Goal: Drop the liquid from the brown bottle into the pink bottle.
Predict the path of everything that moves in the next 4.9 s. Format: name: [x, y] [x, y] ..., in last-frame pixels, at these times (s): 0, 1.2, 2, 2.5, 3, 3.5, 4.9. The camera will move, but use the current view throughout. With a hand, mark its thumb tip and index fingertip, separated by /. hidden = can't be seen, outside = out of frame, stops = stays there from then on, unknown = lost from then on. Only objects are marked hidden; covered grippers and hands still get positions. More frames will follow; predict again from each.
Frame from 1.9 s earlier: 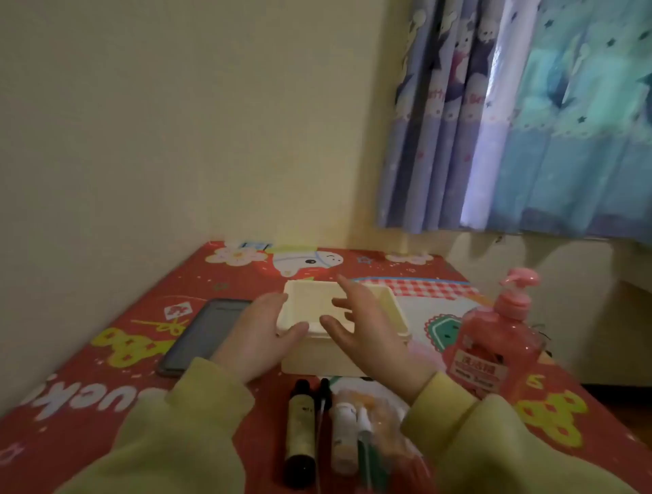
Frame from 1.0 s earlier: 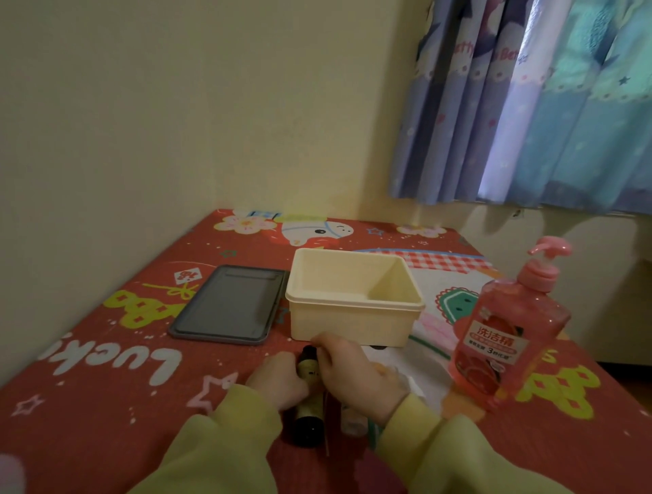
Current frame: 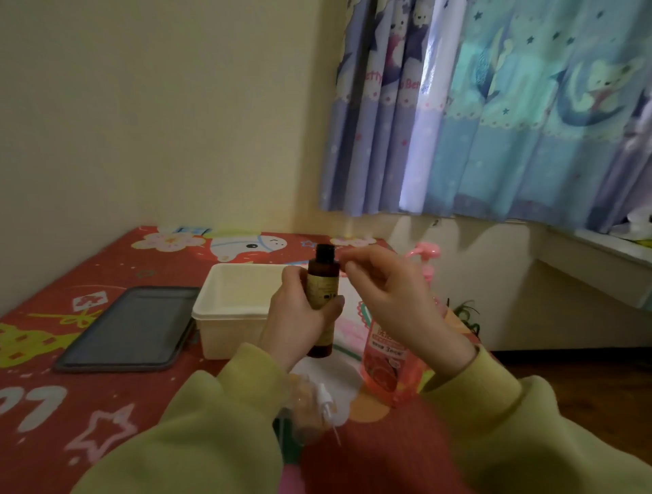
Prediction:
brown bottle with yellow label: [322, 300] [392, 284] [392, 280] [391, 296] [395, 287] [391, 282] [391, 290]
left hand: [341, 292]/[315, 274] [409, 286]/[393, 268] [415, 281]/[396, 267] [411, 294]/[397, 278] [417, 288]/[399, 273] [409, 286]/[396, 271] [407, 292]/[395, 255]
right hand: [346, 261]/[334, 254] [361, 215]/[363, 234] [364, 199]/[368, 225] [358, 207]/[353, 227] [367, 196]/[364, 221] [364, 192]/[360, 217] [365, 204]/[366, 232]

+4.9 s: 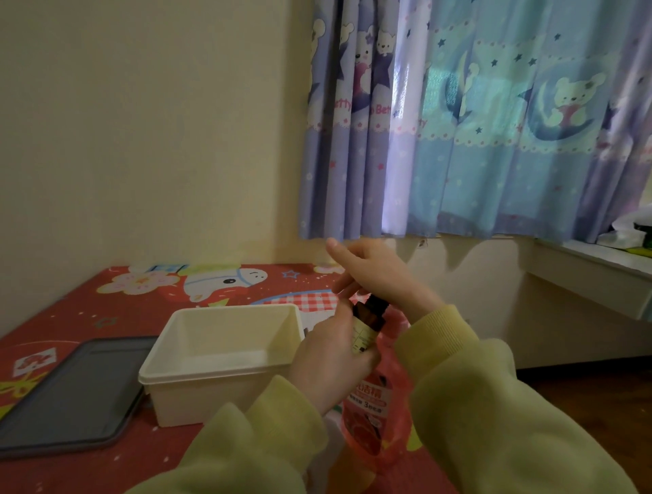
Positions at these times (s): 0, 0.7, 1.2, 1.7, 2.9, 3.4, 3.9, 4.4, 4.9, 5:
left hand: [379, 339]/[364, 296] [374, 342]/[362, 310] [377, 343]/[364, 306] [379, 339]/[365, 302] [376, 341]/[364, 316] [370, 337]/[362, 309] [369, 336]/[363, 295] [365, 344]/[365, 298] stops
right hand: [325, 241]/[332, 270] [342, 234]/[333, 264] [337, 232]/[331, 264] [334, 227]/[329, 259] [329, 235]/[327, 263] [320, 236]/[324, 260] [319, 246]/[326, 267] [318, 252]/[325, 272] stops

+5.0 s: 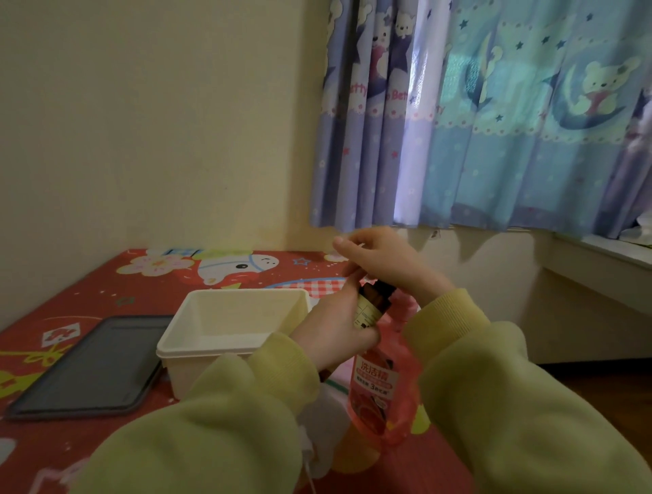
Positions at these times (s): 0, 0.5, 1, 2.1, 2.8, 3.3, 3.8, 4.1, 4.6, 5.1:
left hand: [376, 325]/[374, 279] [374, 331]/[373, 285] [375, 332]/[374, 271] [374, 329]/[375, 270] [376, 330]/[374, 287] [376, 331]/[370, 308] [377, 330]/[370, 308] [376, 331]/[371, 287] [376, 332]/[370, 304] [380, 334]/[374, 302]
right hand: [331, 235]/[335, 254] [328, 239]/[333, 256] [329, 240]/[334, 256] [326, 231]/[334, 253] [325, 232]/[334, 254] [327, 228]/[341, 231] [326, 242]/[337, 258] [318, 251]/[331, 265] [316, 250]/[336, 271] [318, 249]/[336, 269]

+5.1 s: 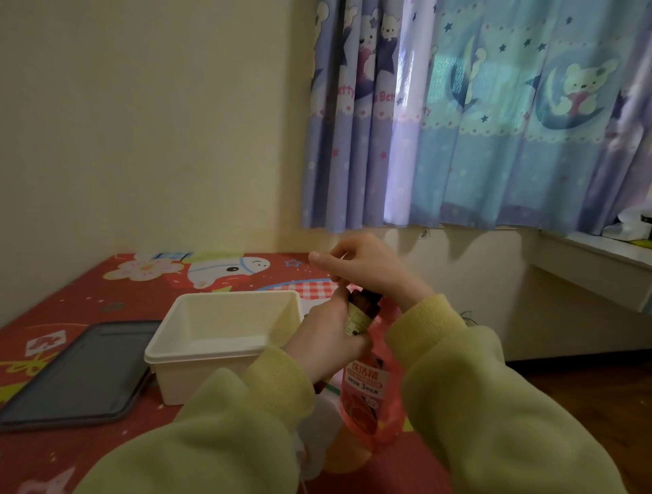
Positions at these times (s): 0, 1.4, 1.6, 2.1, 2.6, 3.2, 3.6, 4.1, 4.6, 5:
left hand: [369, 332]/[363, 301] [371, 328]/[361, 308] [376, 321]/[365, 302] [368, 324]/[360, 300] [367, 329]/[361, 307] [367, 332]/[361, 308] [372, 326]/[363, 306] [374, 323]/[361, 303] [370, 323]/[360, 302] [370, 331]/[363, 309]
right hand: [306, 250]/[324, 270] [315, 243]/[323, 257] [321, 232]/[326, 244] [316, 239]/[325, 253] [312, 244]/[323, 259] [308, 249]/[323, 264] [314, 238]/[324, 254] [329, 212]/[329, 239] [325, 213]/[329, 241] [318, 230]/[324, 248]

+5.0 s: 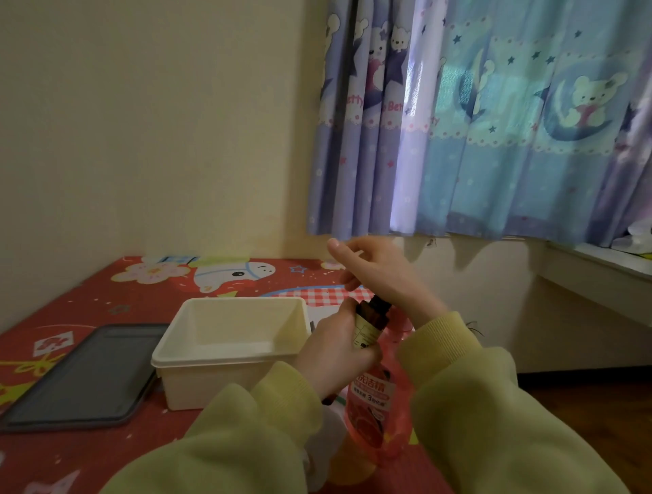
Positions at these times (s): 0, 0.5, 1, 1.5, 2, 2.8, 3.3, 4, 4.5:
left hand: [378, 342]/[370, 318] [377, 340]/[369, 317] [380, 336]/[371, 312] [385, 334]/[372, 310] [379, 338]/[374, 295] [381, 335]/[370, 313] [383, 334]/[372, 317] [383, 338]/[373, 318] [380, 331]/[369, 310]

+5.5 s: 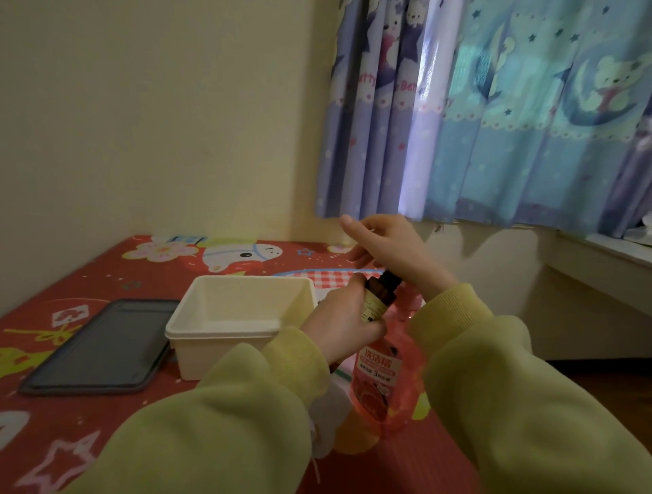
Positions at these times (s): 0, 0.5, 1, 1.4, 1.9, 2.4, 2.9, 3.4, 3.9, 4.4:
left hand: [385, 318]/[374, 296] [384, 317]/[373, 298] [386, 315]/[376, 295] [389, 311]/[378, 287] [389, 314]/[378, 288] [386, 318]/[379, 280] [385, 313]/[379, 261] [382, 313]/[378, 273] [386, 316]/[377, 293] [389, 315]/[383, 293]
right hand: [338, 215]/[348, 238] [336, 217]/[345, 240] [340, 219]/[344, 238] [338, 226]/[341, 237] [335, 232]/[342, 247] [332, 234]/[343, 252] [329, 231]/[343, 249] [326, 238]/[338, 252] [331, 228]/[342, 250] [337, 221]/[344, 242]

